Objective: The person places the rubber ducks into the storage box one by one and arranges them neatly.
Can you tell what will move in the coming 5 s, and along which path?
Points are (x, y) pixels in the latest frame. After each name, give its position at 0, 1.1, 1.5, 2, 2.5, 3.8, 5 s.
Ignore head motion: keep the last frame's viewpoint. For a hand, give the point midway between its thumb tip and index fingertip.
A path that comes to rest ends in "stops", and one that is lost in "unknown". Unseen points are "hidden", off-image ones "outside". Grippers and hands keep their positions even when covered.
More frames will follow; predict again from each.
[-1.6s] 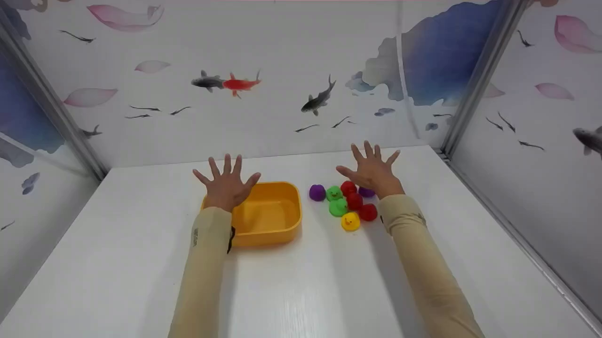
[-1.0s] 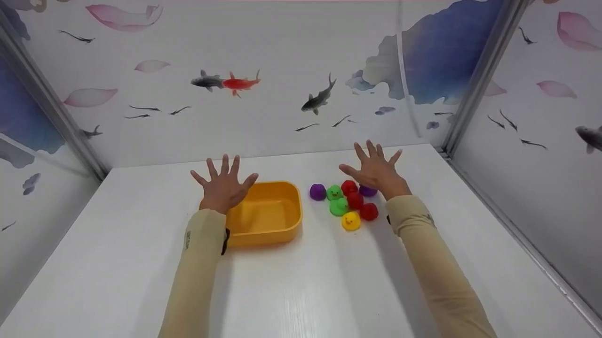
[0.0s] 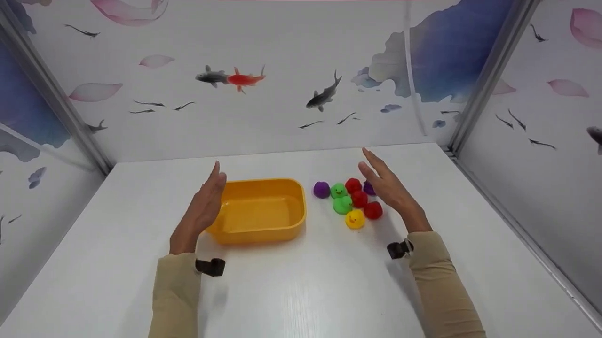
red rubber duck: (373, 210) (373, 210) (373, 210) (371, 211) (373, 205) (320, 196) (262, 198)
left hand: (227, 170) (212, 210) stops
right hand: (366, 158) (379, 197) (376, 203) (374, 207) (376, 201) (326, 193) (268, 196)

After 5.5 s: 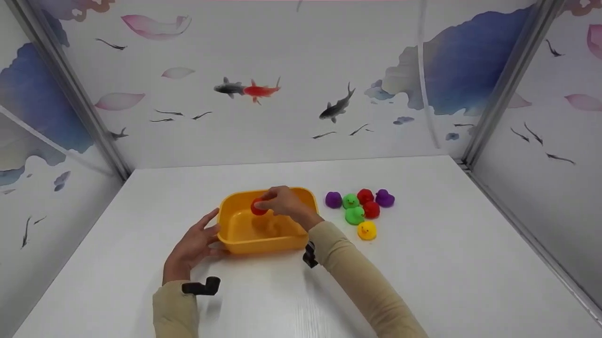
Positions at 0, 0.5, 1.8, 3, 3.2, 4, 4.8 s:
red rubber duck: (259, 207) (248, 208) (245, 216) stops
right hand: (264, 204) (253, 206) (261, 195) (361, 171) (376, 168) (389, 186) (386, 192)

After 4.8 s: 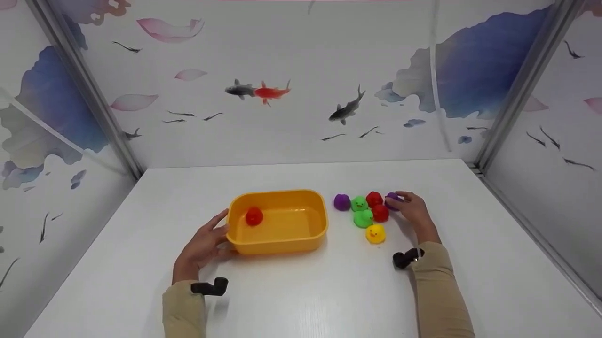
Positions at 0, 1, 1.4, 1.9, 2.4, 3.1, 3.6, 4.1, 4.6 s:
purple rubber duck: (393, 201) (393, 193) (383, 182) (355, 183) (333, 189) (305, 199) (290, 197) (279, 206) (272, 212)
right hand: (395, 196) (395, 189) (386, 179) (361, 181) (338, 187) (311, 198) (294, 195) (283, 205) (276, 210)

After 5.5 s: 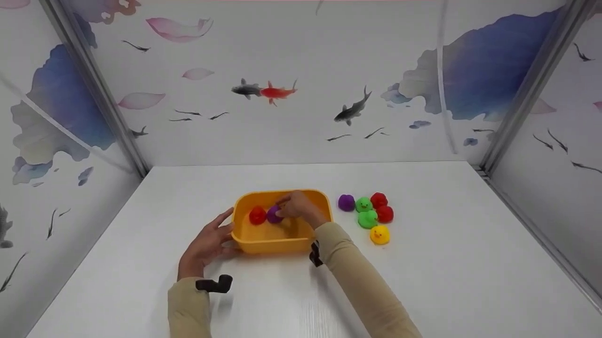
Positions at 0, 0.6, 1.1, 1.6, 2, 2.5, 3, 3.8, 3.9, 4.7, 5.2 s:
green rubber duck: (364, 205) (364, 205) (364, 205) (364, 205) (364, 205) (364, 205) (363, 204) (363, 200) (362, 197) (343, 191) (327, 193)
right hand: (282, 210) (294, 201) (322, 191) (355, 184) (367, 190) (371, 197) (369, 201) (368, 197) (368, 194) (349, 189) (334, 191)

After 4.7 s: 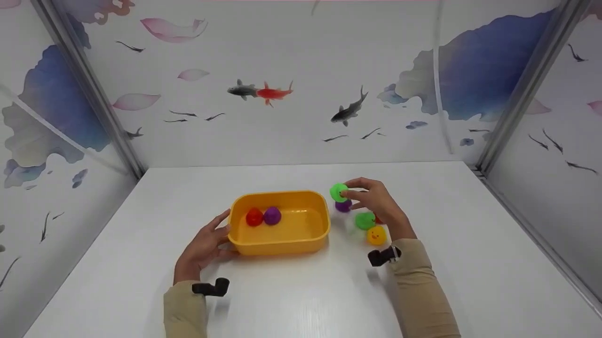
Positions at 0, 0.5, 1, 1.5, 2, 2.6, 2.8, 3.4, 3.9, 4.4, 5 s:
green rubber duck: (340, 192) (324, 195) (310, 201) (295, 204) (291, 210) stops
right hand: (346, 190) (331, 192) (316, 199) (299, 201) (296, 207) (295, 211) (295, 207) (317, 188) (337, 183) (353, 186) (352, 195)

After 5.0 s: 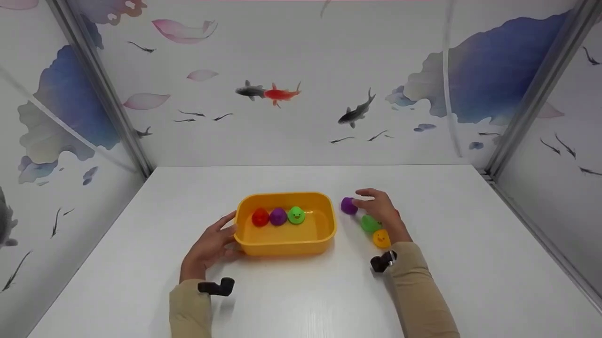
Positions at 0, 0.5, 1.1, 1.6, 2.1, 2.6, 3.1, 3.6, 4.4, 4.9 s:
purple rubber duck: (349, 206) (348, 205) (349, 205) (346, 193) (340, 190) (322, 197) (317, 206) (313, 210) (314, 215) (314, 215)
right hand: (358, 197) (357, 201) (356, 203) (353, 191) (346, 188) (329, 195) (323, 203) (316, 207) (318, 213) (337, 193)

